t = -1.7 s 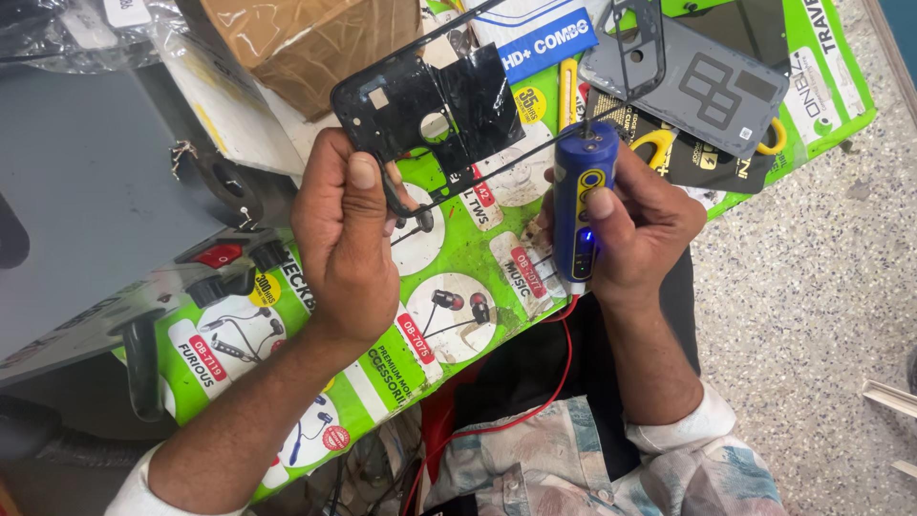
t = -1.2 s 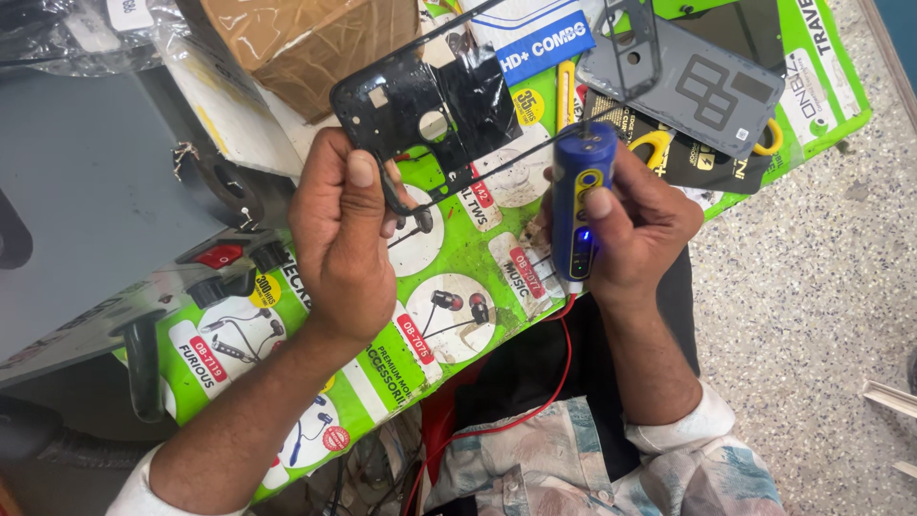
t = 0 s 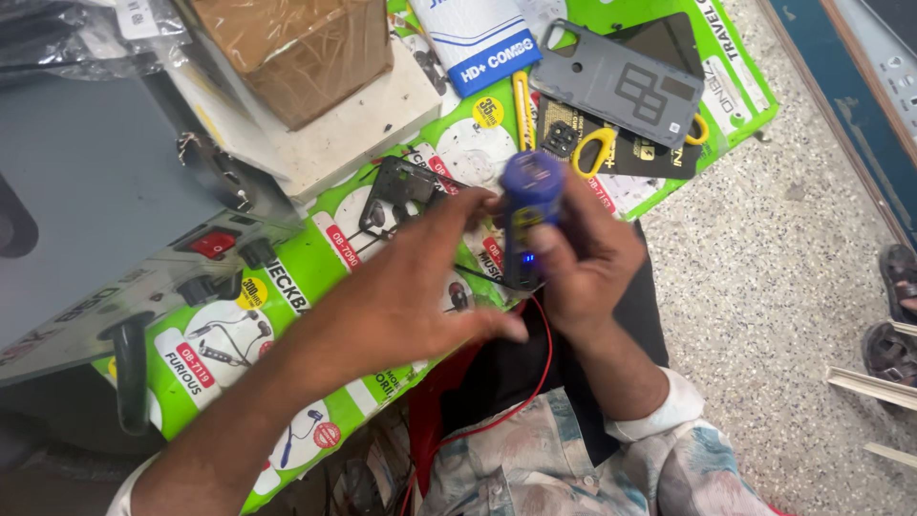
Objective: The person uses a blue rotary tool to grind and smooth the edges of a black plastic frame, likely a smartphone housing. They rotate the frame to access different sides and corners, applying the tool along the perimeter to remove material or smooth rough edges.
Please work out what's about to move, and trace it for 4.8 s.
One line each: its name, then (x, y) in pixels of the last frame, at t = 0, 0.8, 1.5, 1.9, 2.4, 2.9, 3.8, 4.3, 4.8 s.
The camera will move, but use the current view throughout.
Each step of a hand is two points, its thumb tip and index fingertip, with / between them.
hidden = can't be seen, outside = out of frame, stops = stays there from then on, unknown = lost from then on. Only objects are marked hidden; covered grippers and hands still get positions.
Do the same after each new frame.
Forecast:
blue rotary tool: (530, 218) (411, 204) (418, 233) (404, 227) (437, 252) (454, 221) (468, 242) (463, 235) (457, 231)
yellow-handled scissors: (605, 143) (605, 156) (602, 171) (501, 204) (487, 282) (564, 241) (551, 260) (537, 254) (525, 248)
left hand: (525, 335)/(491, 192) (426, 240)/(435, 195) (418, 299)/(457, 239) (408, 302)/(438, 236) (416, 327)/(479, 249) (440, 260)/(437, 210) (439, 278)/(444, 221) (447, 274)/(459, 225) (453, 272)/(454, 198)
right hand: (539, 227)/(547, 160) (574, 189)/(598, 191) (725, 190)/(705, 177) (583, 217)/(548, 209) (481, 308)/(484, 236) (552, 279)/(555, 213) (539, 293)/(531, 229) (508, 264)/(520, 213) (492, 251)/(510, 204)

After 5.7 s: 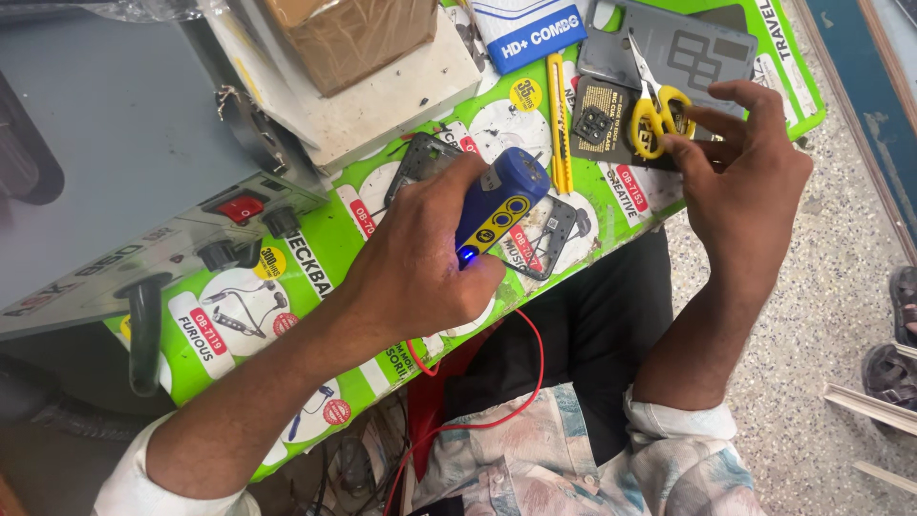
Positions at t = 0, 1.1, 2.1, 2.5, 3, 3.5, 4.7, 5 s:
black plastic phone frame: (481, 206) (486, 255) (488, 286) (587, 97) (522, 119) (480, 89) (483, 93) (484, 95)
blue rotary tool: (497, 206) (678, 166) (578, 196) (699, 162) (657, 181) (608, 200) (529, 213) (535, 211)
left hand: (487, 253)/(488, 168) (480, 235)/(462, 195) (495, 227)/(505, 178) (483, 173)/(467, 176) (518, 183)/(537, 170) (489, 160)/(513, 141) (494, 185)/(508, 157) (495, 184)/(509, 160)
right hand: (672, 139)/(720, 93) (679, 143)/(667, 118) (535, 227)/(551, 164) (694, 123)/(707, 115) (623, 155)/(665, 130) (663, 183)/(592, 148) (541, 219)/(519, 150) (546, 216)/(526, 149)

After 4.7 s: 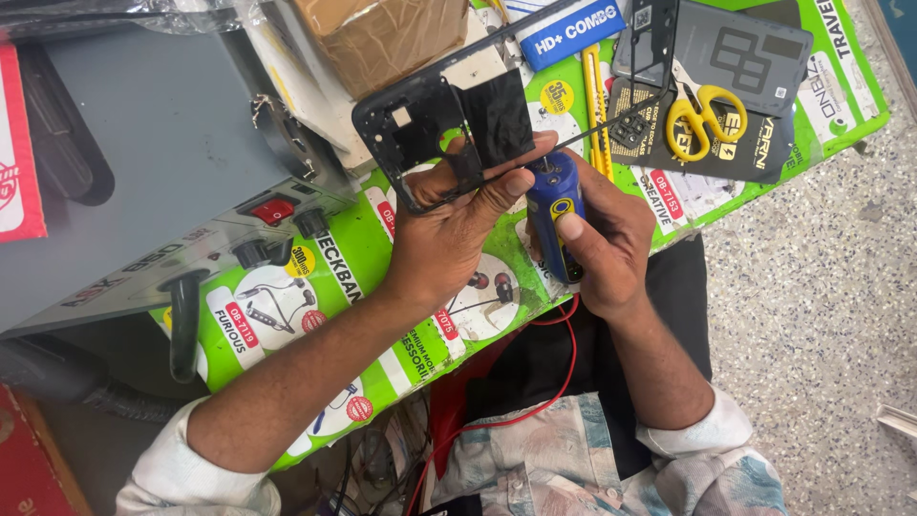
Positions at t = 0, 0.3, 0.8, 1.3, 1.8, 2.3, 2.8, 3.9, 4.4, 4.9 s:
black plastic phone frame: (513, 95) (514, 96) (511, 92) (504, 89) (501, 91) (501, 89) (495, 86) (380, 188) (371, 198) (387, 213)
blue rotary tool: (557, 215) (563, 214) (561, 215) (576, 210) (595, 203) (600, 203) (611, 199) (607, 222) (554, 245) (544, 241)
left hand: (521, 186)/(537, 159) (522, 185)/(538, 162) (517, 181)/(538, 151) (512, 174)/(535, 148) (514, 174)/(533, 149) (510, 174)/(533, 151) (503, 168)/(521, 145) (512, 208)/(454, 113) (503, 187)/(426, 127) (514, 194)/(431, 144)
right hand: (568, 222)/(550, 150) (574, 219)/(558, 149) (574, 221)/(554, 154) (598, 206)/(558, 168) (623, 193)/(578, 152) (632, 195)/(584, 164) (648, 188)/(596, 169) (604, 235)/(572, 160) (559, 275)/(525, 200) (550, 273)/(530, 186)

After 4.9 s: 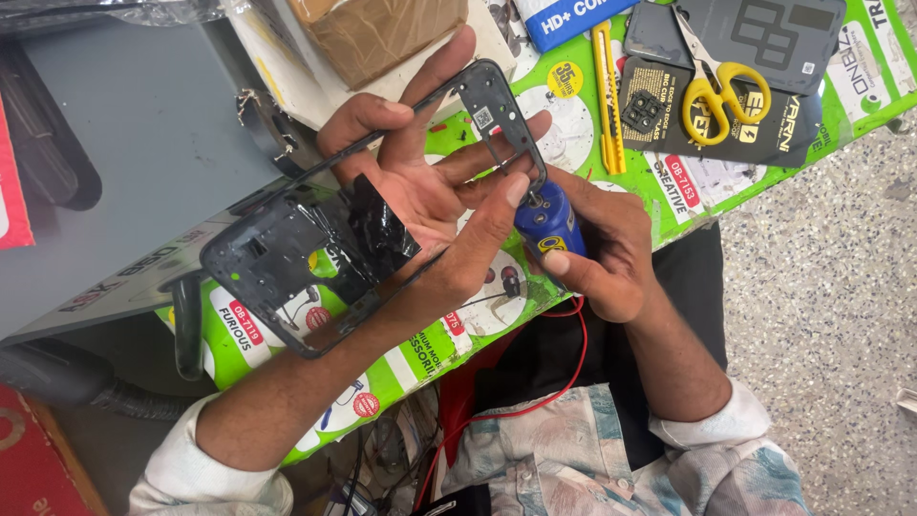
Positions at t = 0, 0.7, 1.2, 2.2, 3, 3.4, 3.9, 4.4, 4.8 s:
black plastic phone frame: (375, 208) (383, 235) (389, 244) (388, 257) (387, 255) (385, 249) (380, 245) stops
blue rotary tool: (549, 229) (574, 215) (557, 230) (556, 231) (554, 229) (550, 229) (545, 231) (536, 236) (538, 234)
left hand: (513, 183)/(419, 132) (521, 211)/(417, 148) (522, 206)/(428, 163) (515, 219)/(420, 173) (510, 210)/(416, 179) (511, 203)/(417, 176) (505, 198)/(410, 163) (498, 198)/(406, 164) (497, 196)/(406, 165)
right hand: (555, 264)/(533, 171) (578, 241)/(548, 166) (562, 265)/(533, 176) (562, 270)/(535, 180) (559, 266)/(531, 181) (558, 266)/(533, 179) (552, 268)/(527, 181) (542, 277)/(522, 181) (542, 275)/(524, 178)

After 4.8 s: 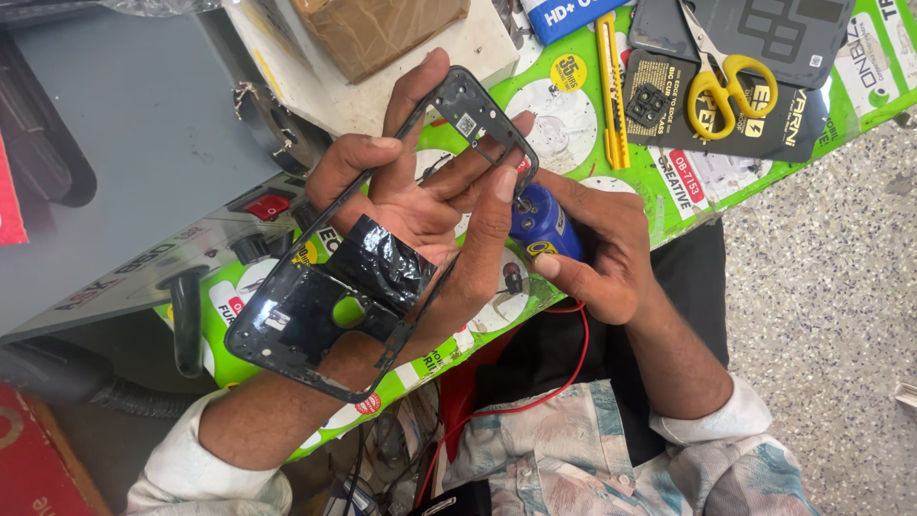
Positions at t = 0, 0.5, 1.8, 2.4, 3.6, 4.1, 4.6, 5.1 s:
black plastic phone frame: (383, 235) (400, 246) (406, 239) (418, 255) (405, 267) (394, 257) (382, 252) (389, 243)
blue rotary tool: (543, 228) (542, 227) (548, 226) (549, 231) (568, 222) (555, 234) (550, 235) (539, 243)
left hand: (503, 191)/(409, 159) (497, 188)/(424, 155) (557, 306)/(431, 185) (530, 310)/(437, 212) (420, 216)/(474, 102) (503, 261)/(425, 200) (492, 246)/(406, 189) (496, 248)/(415, 180)
right hand: (547, 271)/(530, 170) (542, 271)/(523, 169) (556, 264)/(540, 170) (556, 270)/(534, 185) (568, 264)/(550, 180) (560, 271)/(540, 183) (556, 273)/(537, 184) (548, 284)/(527, 184)

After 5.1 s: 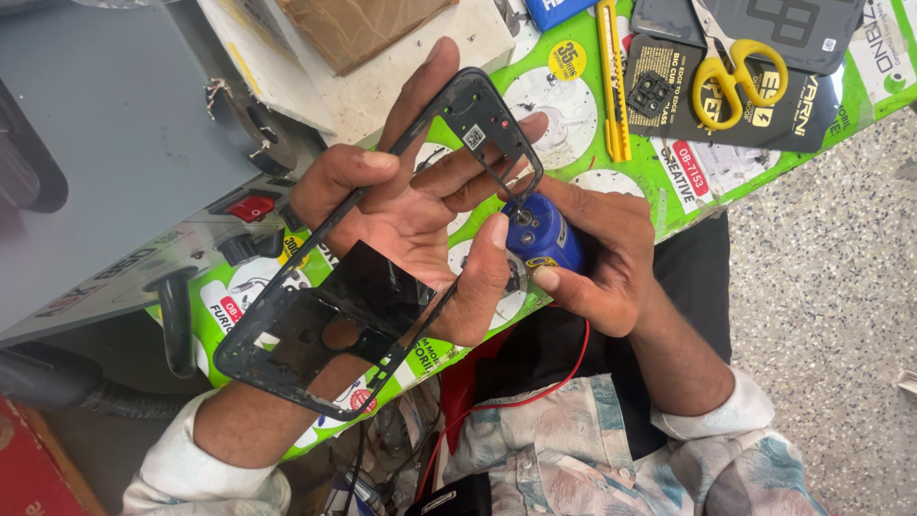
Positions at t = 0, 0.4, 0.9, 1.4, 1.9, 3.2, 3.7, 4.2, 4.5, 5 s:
black plastic phone frame: (381, 245) (384, 240) (384, 240) (386, 238) (382, 242) (366, 246) (366, 266) (259, 185) (242, 164) (220, 184)
blue rotary tool: (542, 236) (547, 228) (539, 235) (542, 234) (549, 221) (555, 218) (575, 206) (523, 267) (502, 285) (490, 281)
left hand: (497, 248)/(408, 179) (491, 218)/(399, 170) (502, 213)/(406, 164) (491, 205)/(406, 172) (485, 210)/(397, 170) (475, 217)/(391, 178) (476, 239)/(415, 183) (324, 231)/(382, 103) (271, 214)/(405, 76) (282, 237)/(375, 97)
right hand: (550, 280)/(529, 174) (548, 271)/(537, 170) (544, 272)/(530, 173) (549, 276)/(533, 174) (554, 264)/(540, 167) (558, 260)/(540, 169) (568, 246)/(554, 155) (530, 305)/(502, 220) (509, 317)/(482, 236) (493, 309)/(475, 228)

